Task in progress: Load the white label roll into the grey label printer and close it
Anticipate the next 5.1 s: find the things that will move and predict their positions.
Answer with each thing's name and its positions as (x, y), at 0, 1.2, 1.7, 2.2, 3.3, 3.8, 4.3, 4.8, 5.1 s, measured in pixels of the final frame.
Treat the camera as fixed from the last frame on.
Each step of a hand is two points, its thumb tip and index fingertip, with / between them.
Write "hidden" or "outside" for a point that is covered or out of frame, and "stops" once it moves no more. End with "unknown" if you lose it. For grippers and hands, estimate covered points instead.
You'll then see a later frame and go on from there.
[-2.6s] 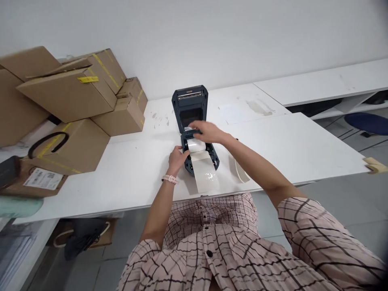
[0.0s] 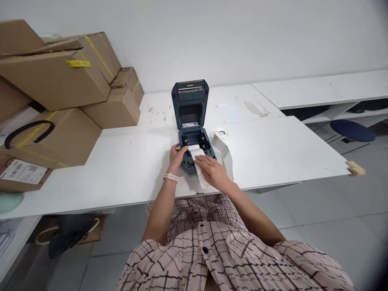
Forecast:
grey label printer: (193, 137) (193, 138) (194, 139) (197, 146) (197, 149) (198, 144) (200, 141) (193, 137) (193, 136)
left hand: (187, 147)/(181, 145) (187, 147)/(184, 147) (178, 166)/(184, 160) unknown
right hand: (201, 167)/(192, 162) (200, 167)/(192, 160) (209, 64)/(198, 74) (209, 153)/(220, 140) (209, 153)/(214, 143) (200, 162)/(194, 152) (220, 140)/(223, 123) (199, 128)/(192, 124) (196, 146)/(192, 147)

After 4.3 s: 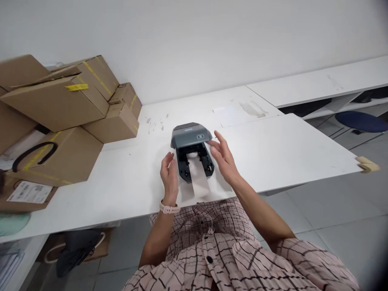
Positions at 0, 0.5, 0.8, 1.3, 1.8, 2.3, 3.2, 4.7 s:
grey label printer: (192, 150) (190, 144) (189, 143) (189, 142) (189, 145) (188, 144) stops
large white label roll: (217, 142) (217, 142) (217, 142) (217, 142) (217, 142) (217, 142) (207, 132) (190, 150)
small white label roll: (192, 155) (192, 155) (191, 156) (192, 155) (328, 175) (235, 151) hidden (233, 151)
left hand: (174, 159)/(172, 151) (185, 154)/(174, 147) (179, 156)/(171, 144) stops
right hand: (211, 148)/(214, 131) (192, 136)/(186, 132) (192, 153)/(189, 155) (193, 159)/(186, 157) (311, 169)/(295, 169) (236, 155)/(233, 148) (206, 138)/(201, 128) (190, 178)/(184, 169)

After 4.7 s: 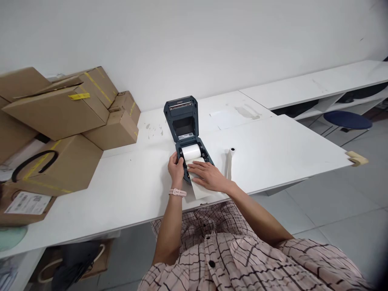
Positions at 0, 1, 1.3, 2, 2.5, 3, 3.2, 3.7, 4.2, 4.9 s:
grey label printer: (188, 145) (193, 153) (194, 154) (194, 155) (194, 155) (194, 155) (194, 155) (194, 157) (193, 155) (195, 157)
left hand: (181, 158)/(177, 152) (175, 171)/(175, 166) unknown
right hand: (193, 180)/(187, 171) (209, 141)/(201, 139) (207, 159)/(212, 146) (208, 163)/(209, 155) (209, 163)/(209, 155) (209, 163)/(209, 155) (209, 164)/(209, 155) (208, 164)/(209, 154) (197, 170)/(194, 164) (217, 159)/(212, 152)

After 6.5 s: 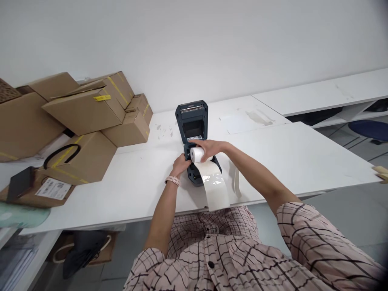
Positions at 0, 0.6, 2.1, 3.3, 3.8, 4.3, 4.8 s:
grey label printer: hidden (197, 149) hidden (197, 151) (201, 155) stops
large white label roll: (197, 154) (223, 144) stops
small white label roll: (240, 157) (240, 157) (198, 160) stops
right hand: (202, 162)/(188, 141) (223, 150)/(219, 133) (201, 167)/(196, 167) (203, 109)/(206, 100) (207, 130)/(204, 129) (214, 166)/(215, 156) (214, 167)/(217, 157)

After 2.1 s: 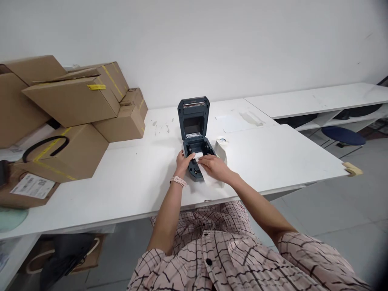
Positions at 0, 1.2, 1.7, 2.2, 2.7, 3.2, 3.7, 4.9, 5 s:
grey label printer: hidden (199, 146) (204, 150) (202, 154) (202, 153) (202, 154) (205, 151) (197, 145) (197, 144)
right hand: (202, 162)/(196, 163) (208, 104)/(209, 97) (212, 125)/(208, 124) (216, 160)/(216, 152) (215, 162)/(216, 154) (215, 162)/(216, 154) (207, 165)/(205, 155) (202, 142)/(196, 139) (201, 152)/(197, 152)

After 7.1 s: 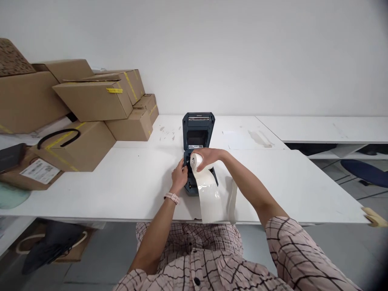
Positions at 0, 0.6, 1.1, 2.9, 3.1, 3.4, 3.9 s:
grey label printer: (199, 158) (198, 155) (197, 155) (201, 158) (200, 167) stops
left hand: (185, 166)/(184, 158) (186, 165)/(185, 158) (186, 165)/(185, 158) (197, 189)/(188, 175) (186, 182)/(180, 173) (193, 174)/(187, 166) (193, 179)/(186, 171)
right hand: (198, 170)/(192, 158) (193, 188)/(190, 172) (192, 197)/(191, 176) (222, 130)/(210, 126) (217, 171)/(208, 164) (214, 175)/(219, 166) (213, 177)/(217, 169)

